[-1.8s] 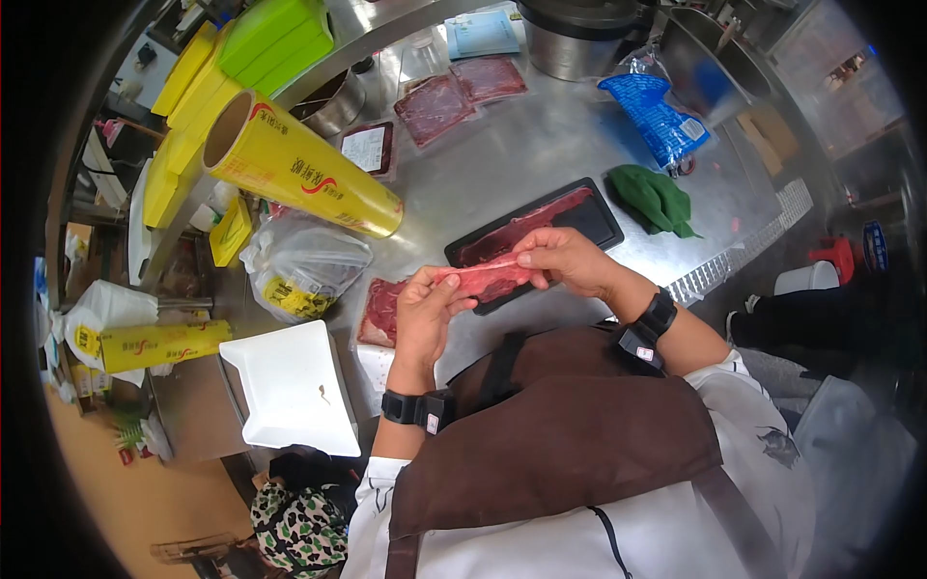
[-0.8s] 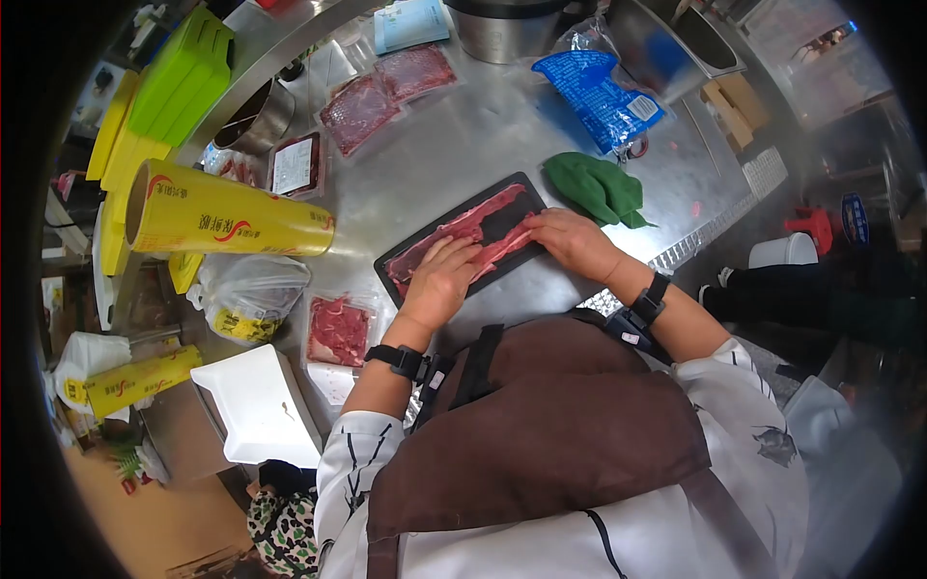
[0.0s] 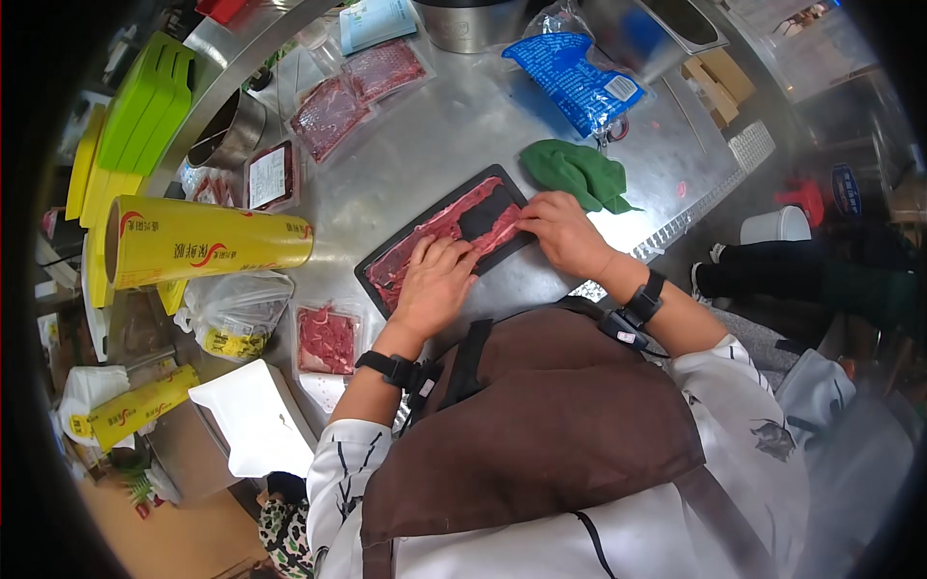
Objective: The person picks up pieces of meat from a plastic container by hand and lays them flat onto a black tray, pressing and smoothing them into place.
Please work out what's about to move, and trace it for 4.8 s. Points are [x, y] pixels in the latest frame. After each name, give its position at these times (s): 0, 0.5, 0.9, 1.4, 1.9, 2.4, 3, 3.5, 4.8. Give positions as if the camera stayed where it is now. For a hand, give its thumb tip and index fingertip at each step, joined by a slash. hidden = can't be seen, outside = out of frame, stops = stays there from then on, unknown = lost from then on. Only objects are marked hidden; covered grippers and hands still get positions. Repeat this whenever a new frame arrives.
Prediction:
long raw meat slice: [482, 243] [487, 244] [488, 242] [483, 247] [473, 250] [475, 251] [485, 244] [494, 238] [524, 213]
left hand: [469, 278]/[477, 252] [472, 284]/[484, 254] [481, 282]/[490, 247] [468, 282]/[472, 252] [461, 295]/[467, 266] [463, 301]/[472, 271] [473, 297]/[478, 254] [482, 302]/[484, 253] [321, 331]/[313, 326]
right hand: [541, 235]/[521, 227] [543, 235]/[523, 230] [529, 242]/[504, 235] [528, 244]/[503, 239] [510, 255]/[487, 254] [520, 256]/[495, 250] [522, 260]/[502, 237] [553, 224]/[544, 200] [434, 264]/[417, 259]

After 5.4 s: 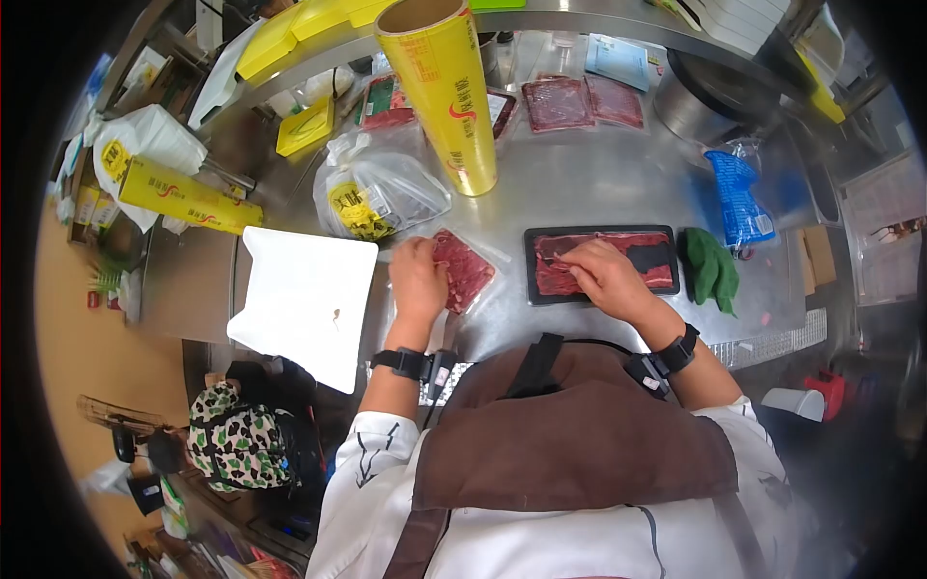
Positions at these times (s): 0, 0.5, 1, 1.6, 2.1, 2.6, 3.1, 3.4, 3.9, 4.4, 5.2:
long raw meat slice: hidden [456, 255] [430, 267] [436, 261] [450, 258] [439, 252] [433, 252] [438, 251] [450, 245] [470, 243] [558, 251]
left hand: [442, 263]/[438, 248] [477, 264]/[466, 261] [425, 262]/[433, 261] [430, 263]/[440, 263] [448, 266]/[445, 254] [445, 270]/[441, 256] [435, 266]/[428, 245] [427, 270]/[432, 262] [416, 258]/[427, 255] [423, 243]/[435, 238] [522, 252]/[526, 256]
right hand: [574, 269]/[566, 259] [599, 271]/[592, 262] [576, 268]/[568, 260] [450, 254]/[447, 250] [448, 238]/[447, 241] [438, 227]/[436, 229] [435, 227]/[432, 229] [443, 221]/[441, 222] [487, 208]/[479, 211] [508, 213]/[499, 215] [601, 234]/[596, 234]

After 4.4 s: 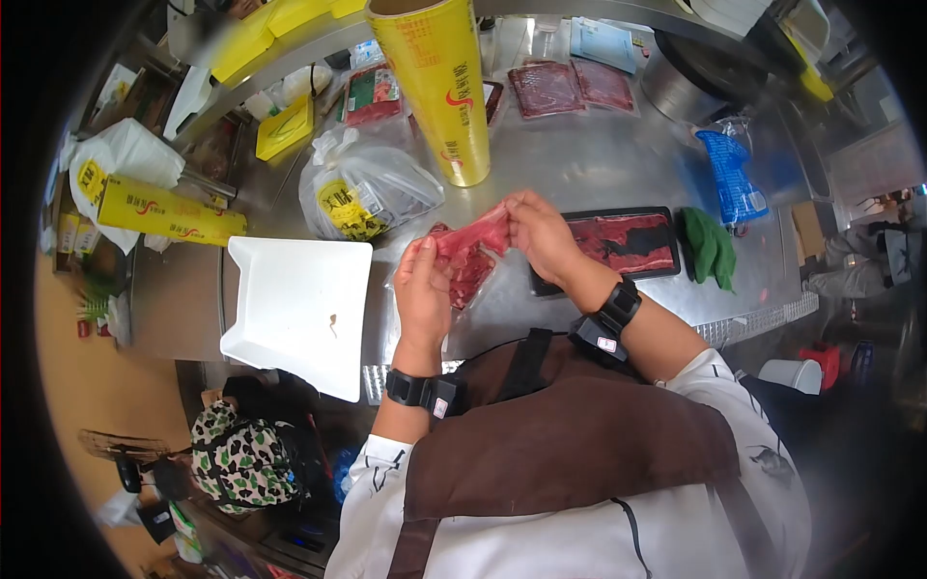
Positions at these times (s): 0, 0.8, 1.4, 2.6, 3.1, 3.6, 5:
long raw meat slice: [472, 236] [562, 239] [640, 226] [642, 240] [641, 239] [646, 230] [648, 225]
left hand: [423, 239]/[436, 233] [527, 241]/[530, 246] [614, 218]/[614, 215] [616, 244]/[616, 235] [621, 261]/[636, 245] [631, 257]/[646, 240] [640, 231]/[641, 222]
right hand: [509, 202]/[500, 205] [603, 218]/[598, 218] [670, 234]/[658, 220] [674, 239]/[673, 235] [660, 254]/[656, 247] [653, 224]/[656, 215] [659, 230]/[660, 211]

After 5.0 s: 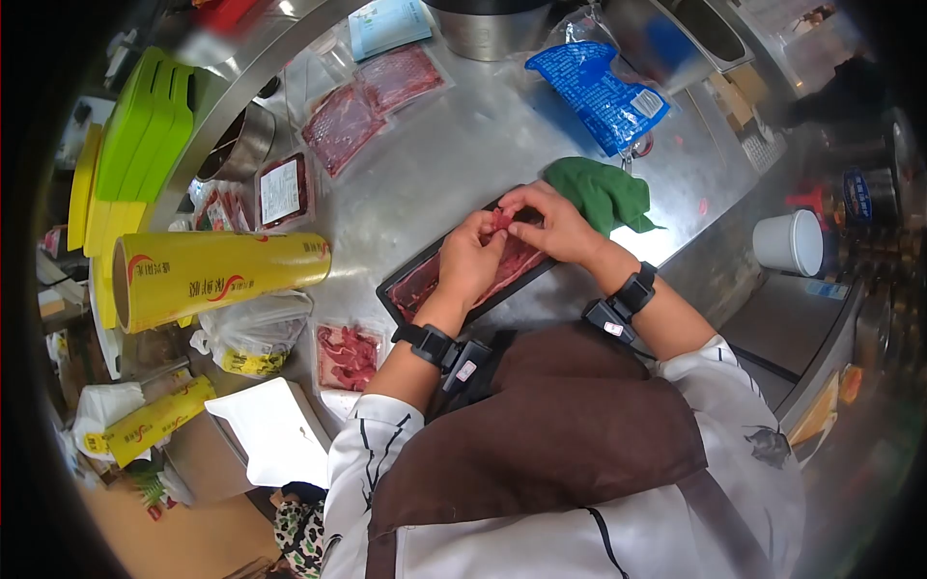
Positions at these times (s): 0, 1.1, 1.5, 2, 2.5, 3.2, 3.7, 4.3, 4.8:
left hand: [498, 232]/[496, 220] [502, 241]/[497, 229] [489, 232]/[487, 227] [488, 226]/[493, 225] [479, 233]/[478, 234] [485, 252]/[476, 243] [498, 237]/[499, 228] [504, 245]/[505, 230] [499, 275]/[501, 236]
right hand: [512, 229]/[504, 205] [521, 233]/[514, 225] stops

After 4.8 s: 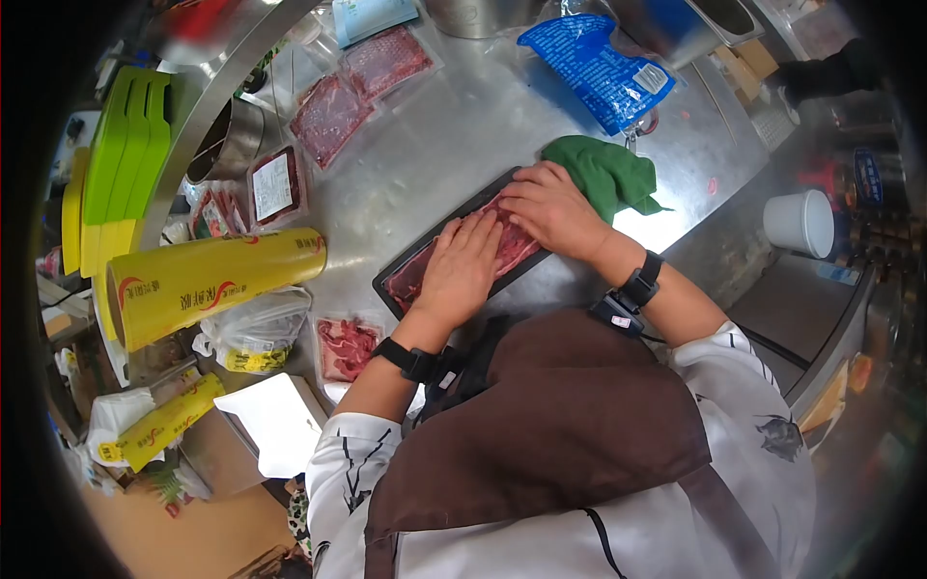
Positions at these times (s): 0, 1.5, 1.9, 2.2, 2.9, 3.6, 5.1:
long raw meat slice: [504, 229] [510, 218] [510, 209] [514, 219] [499, 233] stops
small raw meat piece: hidden hidden hidden hidden [334, 330] [336, 358] [449, 321]
left hand: [496, 263]/[497, 223] [507, 277]/[499, 225] [510, 277]/[500, 223] [492, 273]/[480, 226] [341, 329]/[333, 341] [326, 359]/[326, 343] [434, 329]/[438, 324]
right hand: [518, 217]/[509, 204] [539, 210]/[519, 188] [535, 208]/[515, 184] [524, 214]/[504, 190] [462, 264]/[443, 255] [356, 345]/[346, 326] [464, 309]/[457, 307]

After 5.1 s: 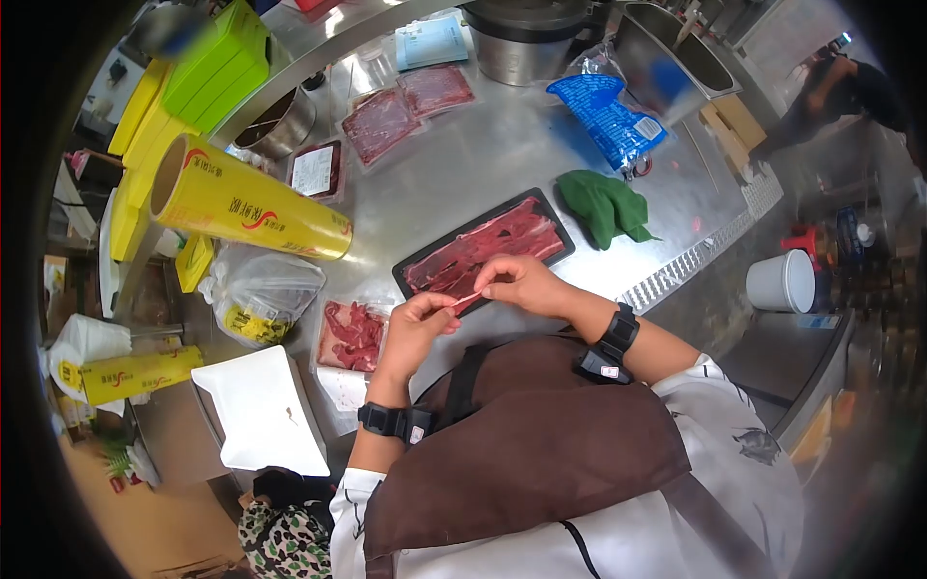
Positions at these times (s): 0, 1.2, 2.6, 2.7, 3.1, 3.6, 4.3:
small raw meat piece: [465, 301] [537, 212] [537, 214] [538, 213] [548, 224] [545, 221] [527, 215]
left hand: [450, 308]/[453, 304] [535, 201]/[533, 197] [527, 211]/[536, 195] [529, 210]/[538, 191] [529, 218]/[539, 199] [533, 224]/[540, 202] [481, 199]/[490, 193]
right hand: [481, 290]/[474, 288] [549, 225]/[549, 220] [553, 229]/[545, 213] [552, 229]/[544, 213] [574, 245]/[567, 225] [570, 243]/[560, 226] [535, 238]/[529, 209]

